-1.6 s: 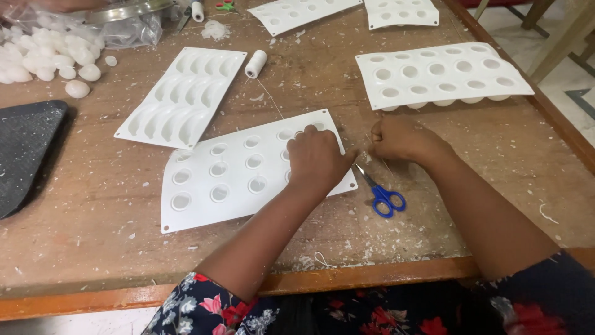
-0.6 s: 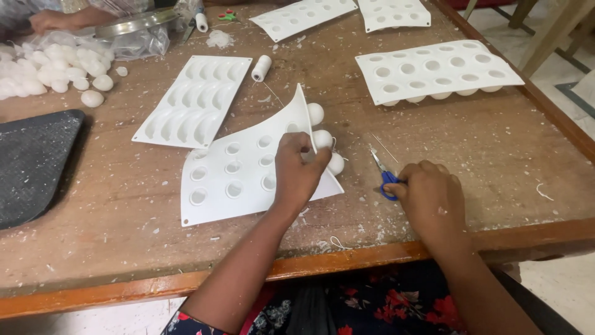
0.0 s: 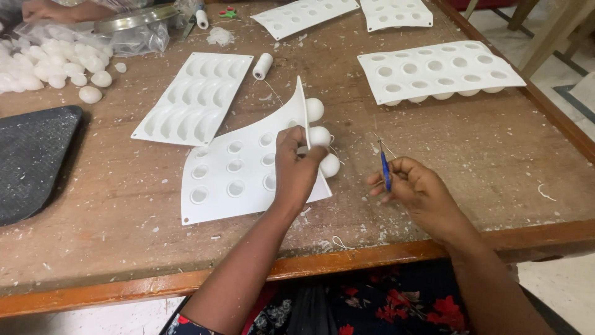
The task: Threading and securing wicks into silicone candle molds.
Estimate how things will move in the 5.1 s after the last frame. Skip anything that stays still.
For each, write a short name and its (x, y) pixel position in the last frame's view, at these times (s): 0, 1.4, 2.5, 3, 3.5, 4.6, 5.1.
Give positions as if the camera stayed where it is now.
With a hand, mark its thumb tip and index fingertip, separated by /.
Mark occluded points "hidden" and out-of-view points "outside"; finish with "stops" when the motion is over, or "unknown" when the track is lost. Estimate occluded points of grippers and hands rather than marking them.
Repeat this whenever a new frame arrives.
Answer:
blue-handled scissors: (385, 169) (366, 182) (367, 179) (368, 179) (369, 179) (402, 200) (402, 200)
white wick thread: (335, 149) (335, 149) (335, 149) (335, 149) (335, 149) (335, 149) (345, 156)
left hand: (324, 148)/(319, 141) (334, 157)/(330, 151) (333, 158)/(330, 152) (333, 157)/(330, 152) (334, 158)/(330, 154) (323, 151)/(319, 151) (324, 151)/(321, 151)
right hand: (382, 179)/(379, 179) (393, 162)/(369, 207) (385, 164)/(378, 205) (385, 164)/(380, 204) (382, 166)/(384, 203) (374, 182)/(374, 181) (348, 173)/(339, 167)

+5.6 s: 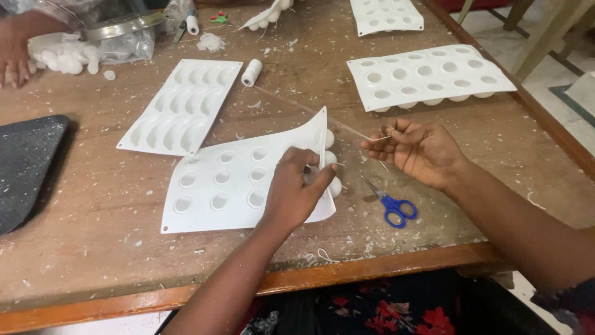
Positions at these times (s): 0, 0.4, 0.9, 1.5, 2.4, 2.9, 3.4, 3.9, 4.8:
long metal needle: (379, 160) (379, 160) (379, 160) (392, 137) (412, 102) (339, 140) (314, 121) stops
white wick thread: (367, 139) (399, 136) (414, 189) (432, 192) (465, 143) (378, 130) (316, 87) (305, 71) (304, 73)
left hand: (333, 167)/(319, 167) (350, 166)/(328, 159) (387, 142)/(370, 138) (386, 136)/(385, 126) (404, 112)/(400, 113) (336, 140)/(342, 133) (322, 137)/(328, 129) stops
right hand: (392, 129)/(387, 131) (430, 120)/(430, 119) (424, 242)/(426, 243) (409, 221)/(396, 221) (443, 122)/(436, 122) (366, 123)/(360, 124) (334, 126)/(332, 121) (335, 132)/(333, 125) (336, 132)/(334, 127)

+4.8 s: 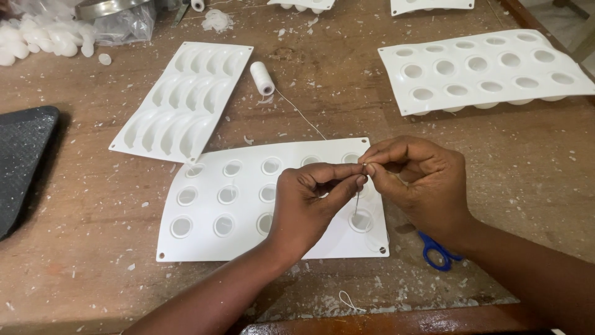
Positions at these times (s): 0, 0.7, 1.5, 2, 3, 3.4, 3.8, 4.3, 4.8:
long metal needle: (359, 193) (360, 193) (356, 188) (359, 194) (362, 208) (355, 180) (362, 177) (389, 180) (390, 114)
white wick thread: (377, 186) (378, 186) (368, 168) (356, 169) (345, 171) (347, 161) (350, 164) (346, 160) (385, 193)
left hand: (359, 181)/(365, 169) (363, 182)/(368, 170) (352, 174)/(356, 160) (356, 178)/(349, 163) (334, 159)/(328, 152) (337, 162)/(332, 154) (336, 163)/(331, 152) (327, 156)/(322, 148) (351, 184)/(349, 173)
right hand: (374, 169)/(372, 163) (375, 168)/(370, 162) (370, 169)/(362, 165) (364, 175)/(359, 173) (371, 187)/(354, 183) (377, 172)/(354, 171) (373, 166)/(359, 157) (366, 172)/(352, 160) (395, 139)/(386, 148)

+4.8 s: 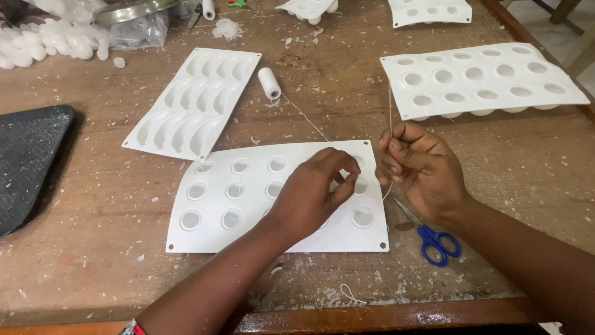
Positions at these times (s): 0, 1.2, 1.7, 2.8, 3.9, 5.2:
long metal needle: (390, 116) (361, 143) (369, 155) (364, 155) (364, 148) (362, 159)
white wick thread: (386, 191) (393, 172) (393, 168) (396, 175) (394, 175) (375, 186)
left hand: (354, 182)/(352, 171) (330, 189)/(341, 164) (329, 194)/(337, 173) (343, 186)/(346, 162) (346, 178)/(312, 170) (350, 187)/(341, 152)
right hand: (396, 140)/(386, 148) (388, 133)/(378, 132) (396, 132)/(383, 137) (388, 139)/(375, 144) (389, 133)/(379, 138) (368, 162)/(360, 159)

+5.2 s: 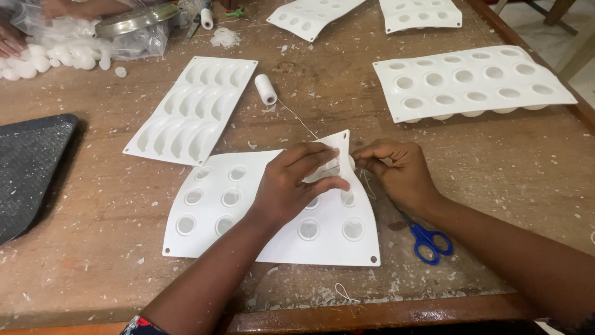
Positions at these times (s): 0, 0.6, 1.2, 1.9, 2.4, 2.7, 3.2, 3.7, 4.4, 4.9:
long metal needle: (355, 160) (345, 163) (335, 166) (258, 117) (304, 168) (308, 170) (308, 168) (307, 165) (346, 148) hidden
white wick thread: (368, 186) (367, 193) (369, 193) (369, 190) (381, 186) (383, 193) (382, 200) (379, 205) (378, 214) (378, 214)
left hand: (342, 186)/(333, 153) (332, 174)/(336, 154) (333, 171)/(336, 165) (237, 104)/(239, 109) (298, 133)/(304, 143) (306, 139)/(311, 147) (305, 138)/(312, 148) (305, 139)/(312, 149) (361, 171)/(350, 150) (353, 182)/(361, 155)
right hand: (361, 163)/(353, 160) (356, 166)/(355, 157) (357, 172)/(349, 151) (356, 169)/(345, 150) (377, 174)/(359, 170) (389, 176)/(360, 167) (394, 185)/(360, 167) (394, 189)/(360, 166) (427, 266)/(442, 253) (424, 252)/(430, 241)

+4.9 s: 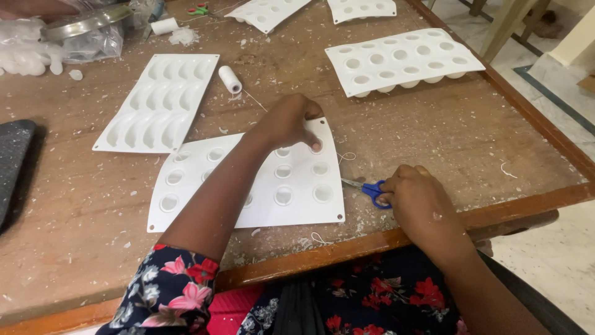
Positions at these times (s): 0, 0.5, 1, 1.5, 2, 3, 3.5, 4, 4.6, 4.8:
white silicone mold with round cavities: (247, 175) (247, 183) (239, 190) (242, 185) (243, 188) (245, 188) (241, 185) (247, 189) stops
blue-handled scissors: (373, 191) (395, 170) (372, 178) (355, 185) (347, 181) (365, 168) (393, 163) (381, 163) stops
white wick thread: (347, 156) (347, 156) (347, 156) (347, 156) (347, 156) (347, 156) (347, 156) (347, 156) (354, 138) (351, 123)
left hand: (314, 150)/(319, 125) (297, 162)/(301, 154) (306, 156)/(313, 140) (294, 153)/(314, 139) (298, 156)/(320, 145) (309, 158)/(318, 143) (289, 137)/(291, 125) (294, 164)/(301, 153) (313, 163)/(317, 148) (315, 152)/(320, 132)
right hand: (379, 200)/(383, 192) (393, 181)/(389, 184) (385, 172)/(367, 200) (378, 168)/(359, 215) (370, 163)/(351, 209) (378, 162)/(371, 200) (400, 178)/(407, 174) (367, 172)/(359, 163) (366, 142)/(361, 139) (357, 120)/(357, 117)

